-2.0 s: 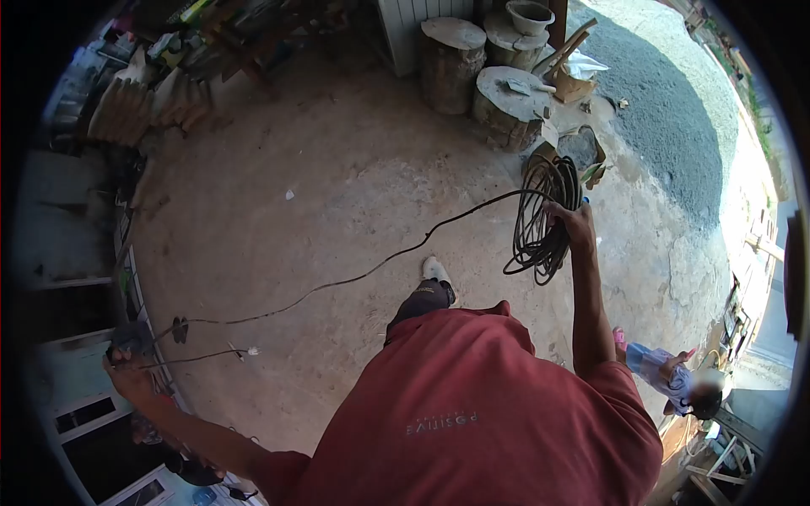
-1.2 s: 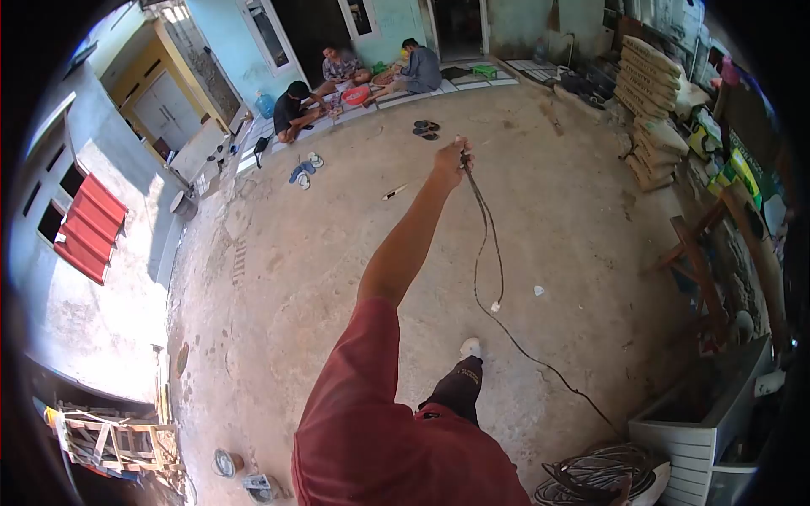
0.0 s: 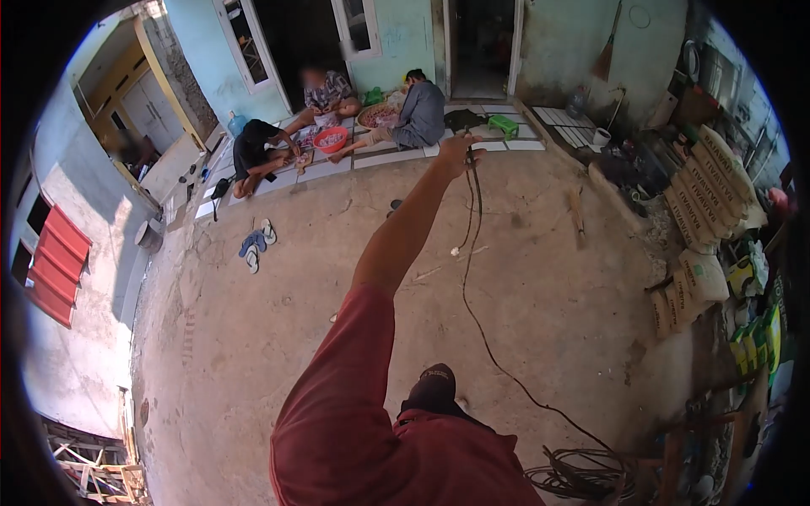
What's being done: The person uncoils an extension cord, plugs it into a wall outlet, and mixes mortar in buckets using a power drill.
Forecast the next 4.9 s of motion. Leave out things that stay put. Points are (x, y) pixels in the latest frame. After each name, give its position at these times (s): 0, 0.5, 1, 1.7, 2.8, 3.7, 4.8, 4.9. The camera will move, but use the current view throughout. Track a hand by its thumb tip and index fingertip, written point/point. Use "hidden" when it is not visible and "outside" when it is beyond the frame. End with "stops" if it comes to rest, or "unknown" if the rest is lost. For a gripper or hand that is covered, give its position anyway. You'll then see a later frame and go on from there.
black extension cord with white plug: (582, 473) (594, 260) (585, 296) (565, 330) outside outside hidden hidden
left hand: (469, 131)/(474, 133) (496, 85)/(501, 84) (491, 120)/(496, 108) (570, 282)/(576, 288) (474, 424)/(467, 431) (490, 476)/(491, 490) outside outside
right hand: (628, 470)/(621, 472) (647, 349)/(642, 352) (627, 299)/(625, 307) (592, 341)/(588, 341) outside outside unknown

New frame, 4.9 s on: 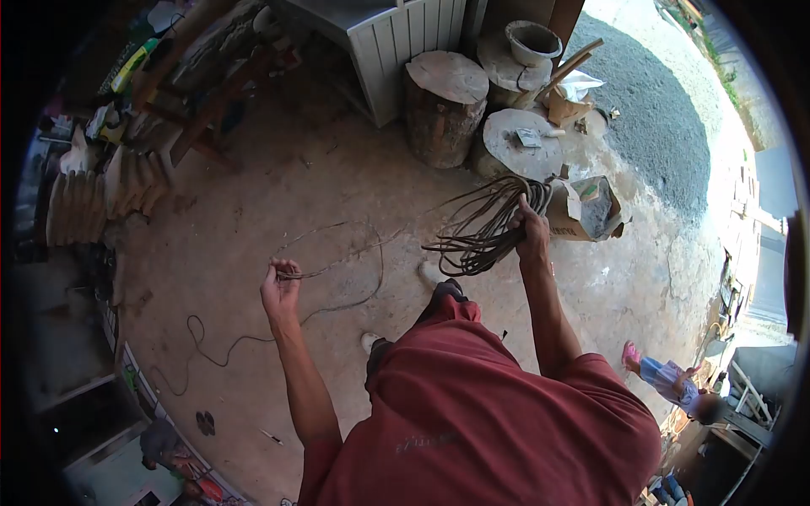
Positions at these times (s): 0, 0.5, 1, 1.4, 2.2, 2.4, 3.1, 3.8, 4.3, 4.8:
black extension cord with white plug: (490, 225) (506, 126) (462, 84) (267, 307) stops
left hand: (270, 259)/(273, 257) (243, 234)/(242, 233) (320, 173)/(324, 171) (338, 317)/(332, 317) (326, 424)/(331, 421) (296, 415)/(300, 412) (218, 383)/(226, 384) (152, 371)/(157, 372) (137, 373)/(143, 373) (148, 379)/(155, 381)
right hand: (523, 193)/(522, 207) (519, 79)/(511, 100) (428, 179)/(436, 175) (523, 261)/(530, 259) (270, 296)/(278, 290) (273, 256)/(275, 248) (145, 339)/(147, 334) (145, 267)/(149, 266) (96, 330)/(99, 328) (105, 328)/(107, 325)

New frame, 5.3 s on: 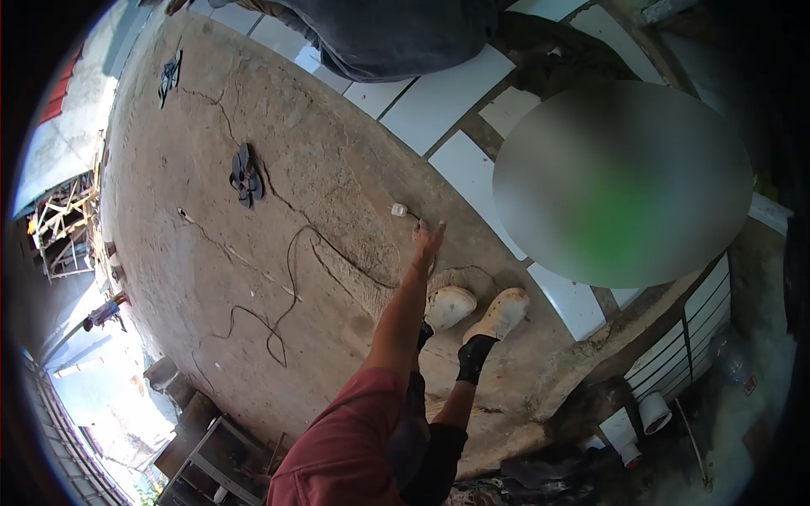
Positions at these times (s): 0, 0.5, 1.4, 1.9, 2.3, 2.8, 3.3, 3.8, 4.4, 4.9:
black extension cord with white plug: (304, 230) (286, 268) hidden hidden hidden hidden hidden hidden hidden hidden
left hand: (443, 218)/(423, 217) (500, 323)/(497, 313) outside unknown
right hand: (484, 481)/(481, 480) (536, 460)/(528, 458) unknown

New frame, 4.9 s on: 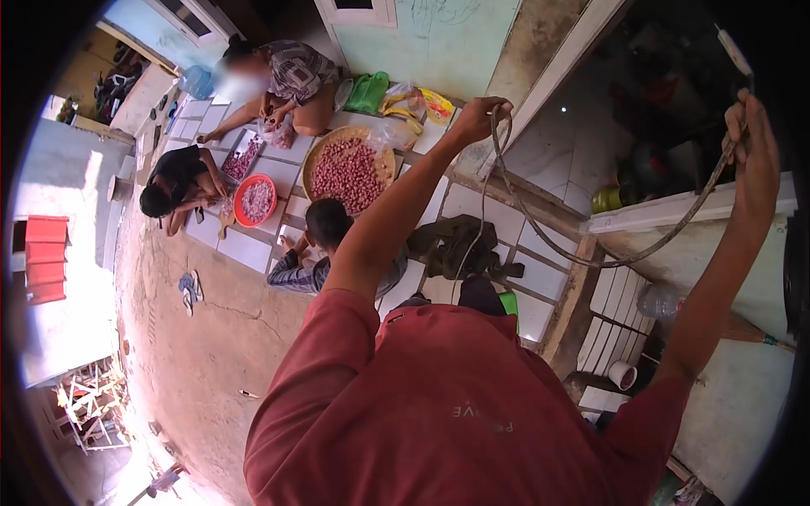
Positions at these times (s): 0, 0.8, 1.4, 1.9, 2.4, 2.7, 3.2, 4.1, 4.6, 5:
black extension cord with white plug: (601, 264) (516, 50) outside hidden hidden hidden hidden hidden outside (499, 48)
left hand: (512, 108)/(510, 109) (477, 76)/(477, 82) (513, 17)/(512, 24) outside outside outside outside outside outside unknown

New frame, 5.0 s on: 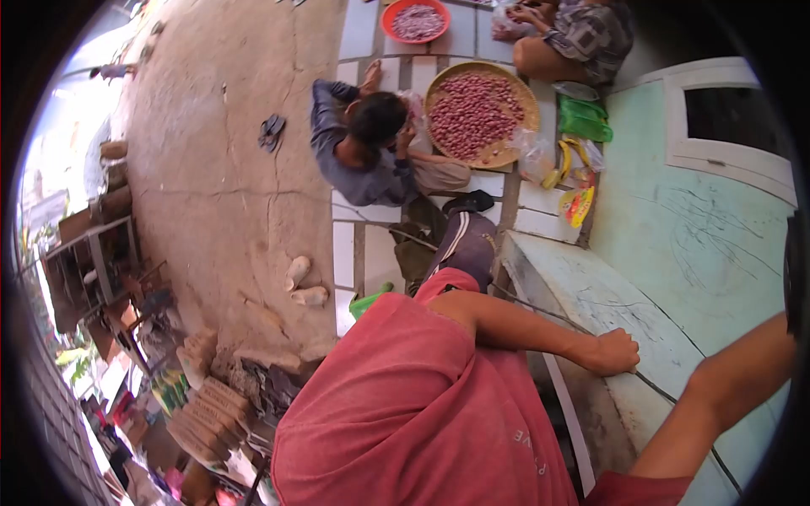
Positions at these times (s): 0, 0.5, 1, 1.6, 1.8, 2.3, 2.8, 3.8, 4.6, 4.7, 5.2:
black extension cord with white plug: (590, 373) (428, 276) (325, 254) (318, 238) (327, 244) (372, 245) (359, 240) (265, 241) (98, 210) stops

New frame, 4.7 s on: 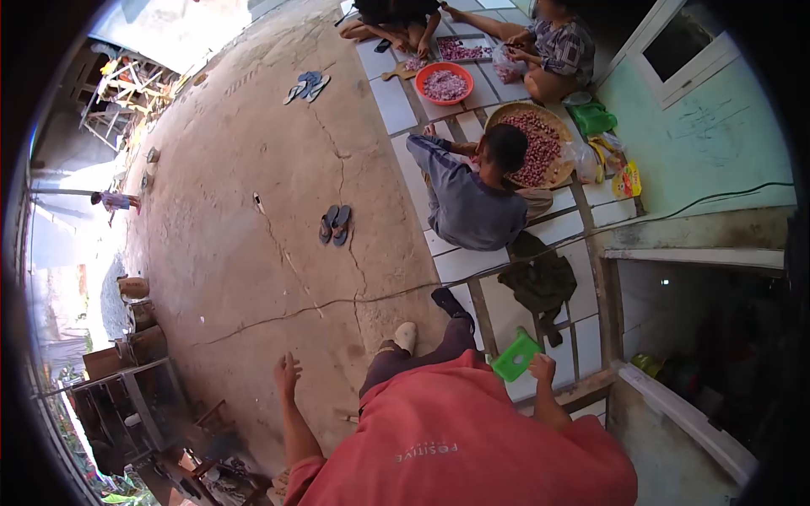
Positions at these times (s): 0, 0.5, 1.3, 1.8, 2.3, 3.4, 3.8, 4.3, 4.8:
left hand: (290, 351)/(291, 353) (273, 332)/(274, 333) (295, 344)/(300, 343) (353, 442)/(356, 441) (310, 428)/(315, 425) (228, 399)/(233, 399) (189, 393)/(193, 392) (151, 358)/(154, 359) (131, 356)/(133, 357)
right hand: (536, 350)/(532, 353) (523, 400)/(527, 398) (448, 372)/(456, 368) (465, 344)/(468, 340) (243, 352)/(246, 347) (137, 355)/(137, 352) (187, 322)/(191, 318) (174, 285)/(179, 284) (119, 311)/(120, 309)

